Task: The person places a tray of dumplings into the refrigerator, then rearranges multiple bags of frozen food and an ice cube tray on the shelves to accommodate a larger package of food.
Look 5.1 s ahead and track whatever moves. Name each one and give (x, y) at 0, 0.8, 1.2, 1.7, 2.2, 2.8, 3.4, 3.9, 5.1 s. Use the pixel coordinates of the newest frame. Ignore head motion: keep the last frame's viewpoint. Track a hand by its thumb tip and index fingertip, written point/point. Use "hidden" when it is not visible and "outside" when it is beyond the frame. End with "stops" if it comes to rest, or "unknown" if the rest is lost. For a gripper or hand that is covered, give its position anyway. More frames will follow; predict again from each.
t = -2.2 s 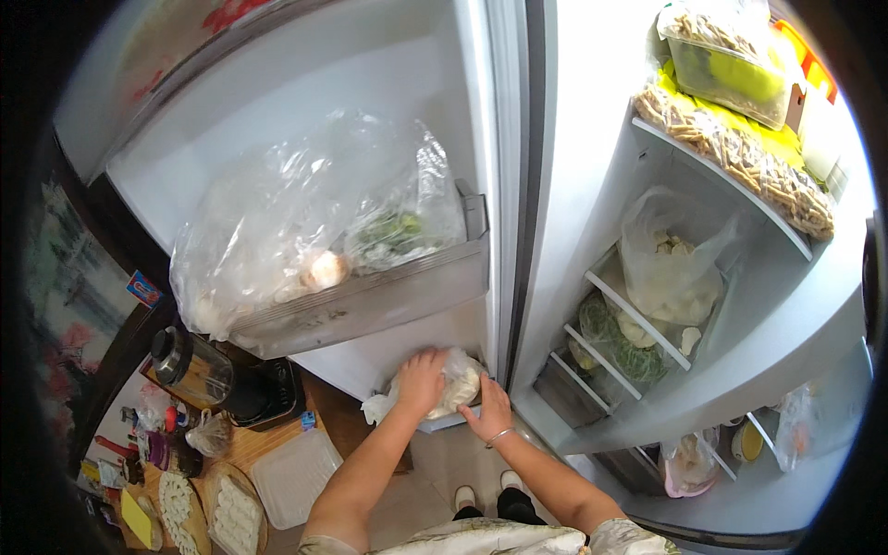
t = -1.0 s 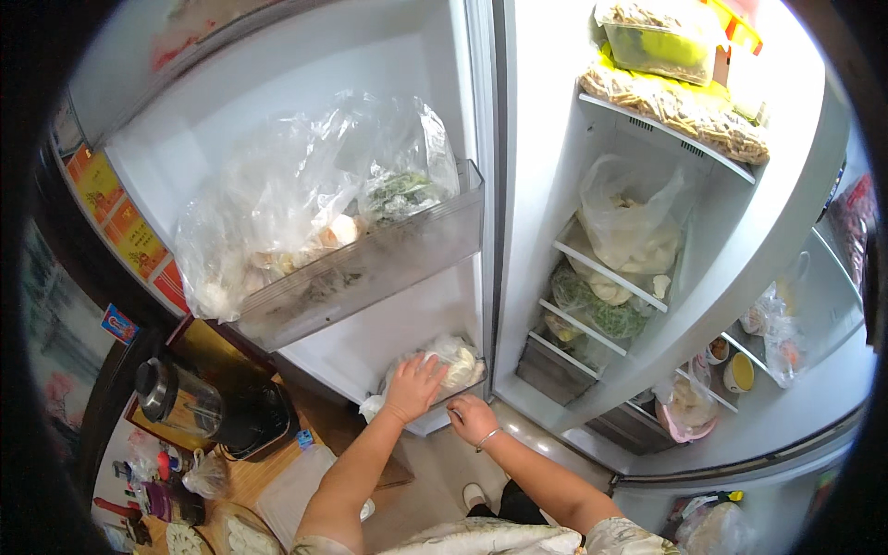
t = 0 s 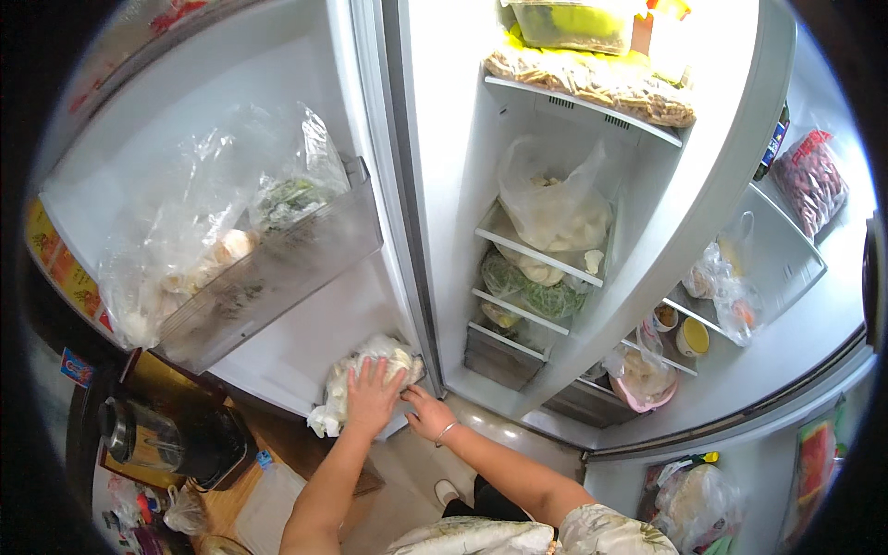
left hand: (398, 396)/(403, 370) (432, 416)/(426, 387) (471, 429)/(461, 402) (414, 397)/(398, 373) (413, 398)/(396, 369) (427, 407)/(415, 375) (447, 386)/(437, 354) (471, 314)/(458, 280) (559, 214)/(558, 205)
right hand: (410, 415)/(407, 397) (508, 413)/(509, 405) (529, 381)/(530, 375) (526, 379)/(524, 376) (514, 368)/(513, 365) (564, 301)/(579, 284) (556, 219)/(584, 214) (597, 244)/(592, 240) (556, 234)/(565, 209)

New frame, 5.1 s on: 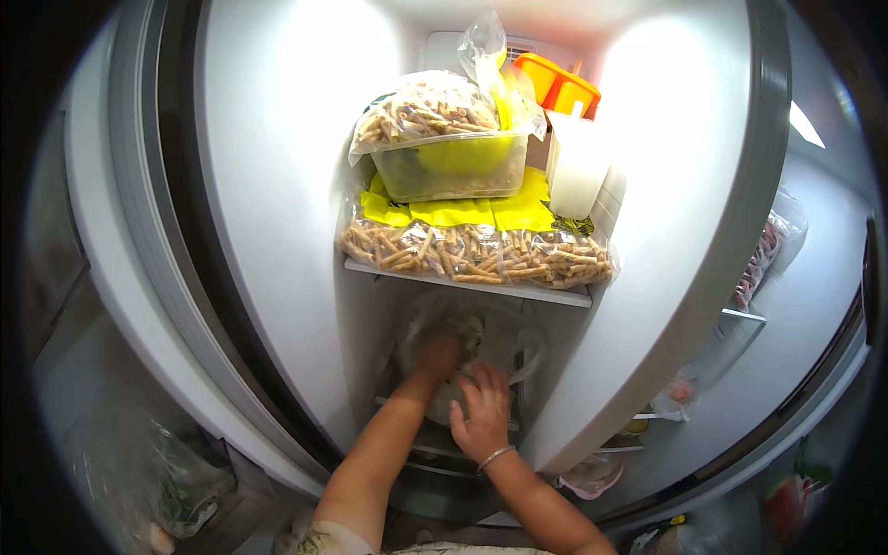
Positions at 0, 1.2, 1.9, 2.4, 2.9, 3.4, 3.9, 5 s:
left hand: (461, 353)/(458, 343) (446, 373)/(455, 360) (430, 371)/(439, 356) (423, 366)/(429, 355) (403, 353)/(405, 343) (417, 343)/(418, 340) (466, 343)/(465, 327) (475, 378)/(477, 372)
right hand: (457, 402)/(463, 376) (448, 423)/(455, 404) (441, 421)/(451, 404) (442, 419)/(453, 403) (439, 419)/(450, 407) (444, 430)/(455, 407) (475, 432)/(471, 415) (447, 473)/(445, 456)

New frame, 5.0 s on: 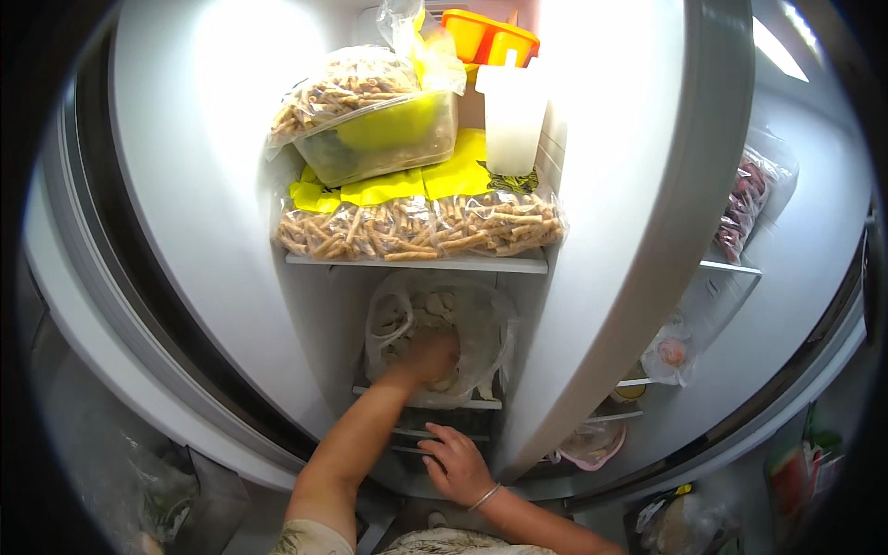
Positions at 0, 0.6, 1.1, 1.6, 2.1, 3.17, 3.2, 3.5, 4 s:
large open plastic bag of dumplings: (438, 333) (431, 342) (422, 339) (437, 340) (429, 346) (432, 361) stops
left hand: (454, 358)/(456, 350) (480, 401)/(492, 382) (392, 354)/(384, 323) (434, 389)/(436, 376) (444, 421)/(443, 397) (408, 396)/(391, 379) (403, 399)/(385, 383) (396, 452)/(377, 434) outside/(307, 549)
right hand: (431, 460)/(427, 443) (449, 470)/(446, 449) (440, 367)/(456, 336) (469, 366)/(506, 350) (406, 377)/(408, 363) (449, 490)/(443, 465) (448, 491)/(442, 467) (439, 468)/(448, 434) (393, 474)/(397, 443)

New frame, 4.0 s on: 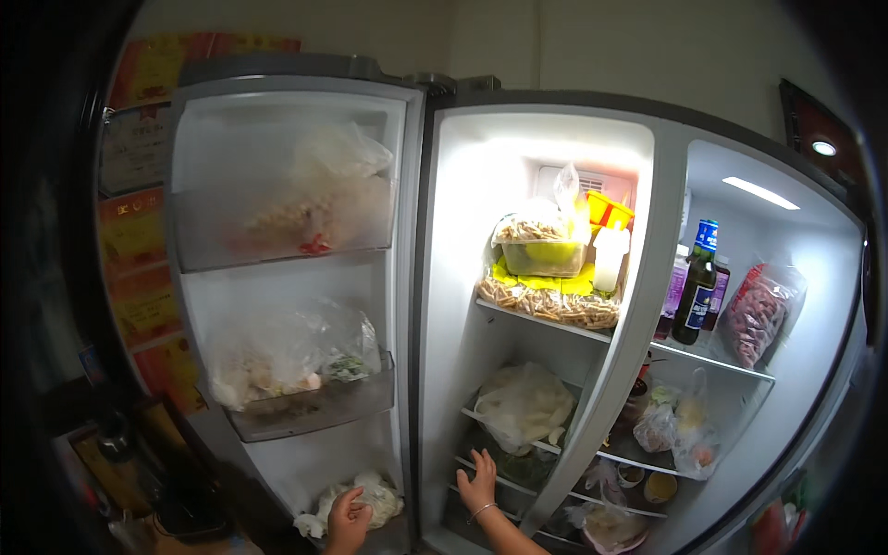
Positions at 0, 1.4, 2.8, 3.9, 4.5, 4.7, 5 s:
white popsicle mold: (609, 258) (612, 251) (490, 300) (492, 297) (488, 387) (483, 463) outside
orange popsicle mold: (609, 212) (609, 212) (600, 211) (579, 205) (616, 420) (624, 522) outside
left hand: (369, 509)/(362, 489) (624, 275)/(592, 255) (494, 337)/(470, 311) (504, 332)/(483, 311) (481, 428)/(465, 390) (471, 505)/(462, 463) outside/(449, 548)
right hand: (460, 471)/(475, 451) (654, 451)/(662, 427) (610, 212)/(613, 212) (610, 214)/(616, 199) (634, 469)/(655, 446) outside/(651, 553) outside

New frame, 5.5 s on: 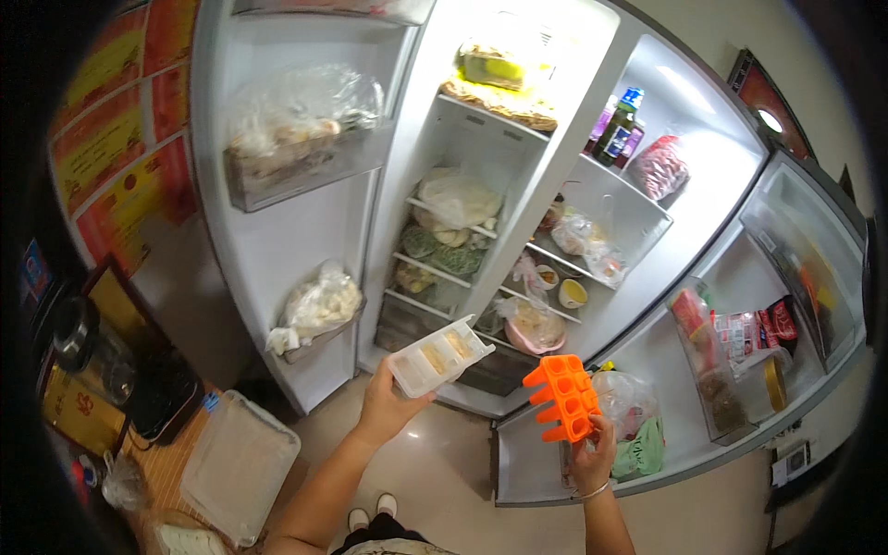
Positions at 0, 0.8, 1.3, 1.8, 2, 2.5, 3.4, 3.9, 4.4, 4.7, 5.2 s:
white popsicle mold: (438, 357) (314, 514) hidden outside (208, 526) (208, 487) (193, 475) hidden hidden hidden hidden
orange popsicle mold: (563, 397) (418, 470) outside (259, 552) (250, 484) (230, 459) stops
left hand: (431, 392)/(410, 359) (343, 540)/(293, 530) unknown
right hand: (576, 429)/(590, 417) (456, 473)/(451, 458) outside outside/(288, 547) (286, 509)/(279, 491) (270, 495)/(255, 480) (305, 431)/(299, 424) (402, 306)/(400, 297) (498, 137)/(498, 130) (513, 108)/(522, 103) (523, 115)/(526, 118)

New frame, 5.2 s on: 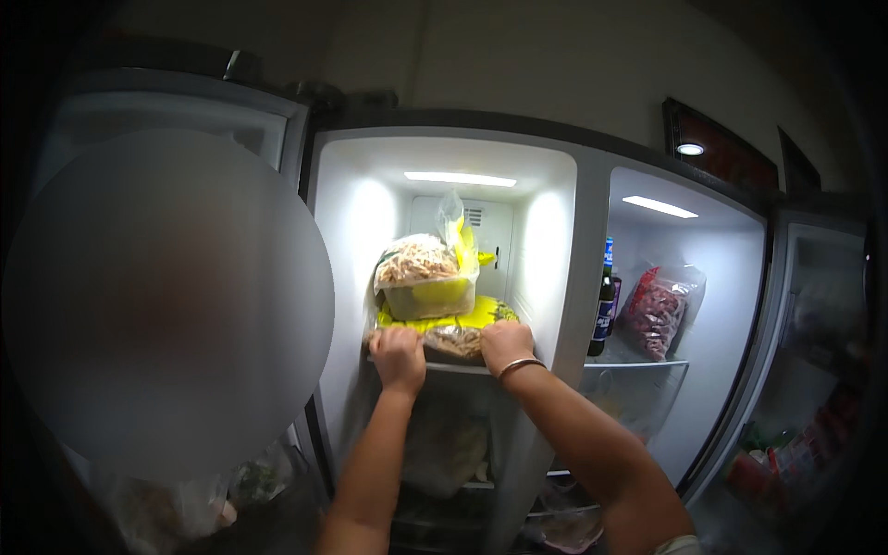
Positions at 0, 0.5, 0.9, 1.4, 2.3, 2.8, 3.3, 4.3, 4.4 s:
clear plastic food tub: (430, 297) (428, 303) (436, 307) (437, 363) outside outside outside outside outside
green-printed clear bag of fries: (426, 261) (426, 263) (434, 263) (440, 306) outside outside outside outside outside
left hand: (417, 341)/(417, 341) (397, 300)/(391, 284) (406, 295)/(386, 278) (342, 354)/(357, 339) outside outside outside outside outside
right hand: (489, 341)/(492, 341) (469, 271)/(479, 287) (468, 279)/(474, 285) (490, 324)/(492, 325) outside outside outside outside outside

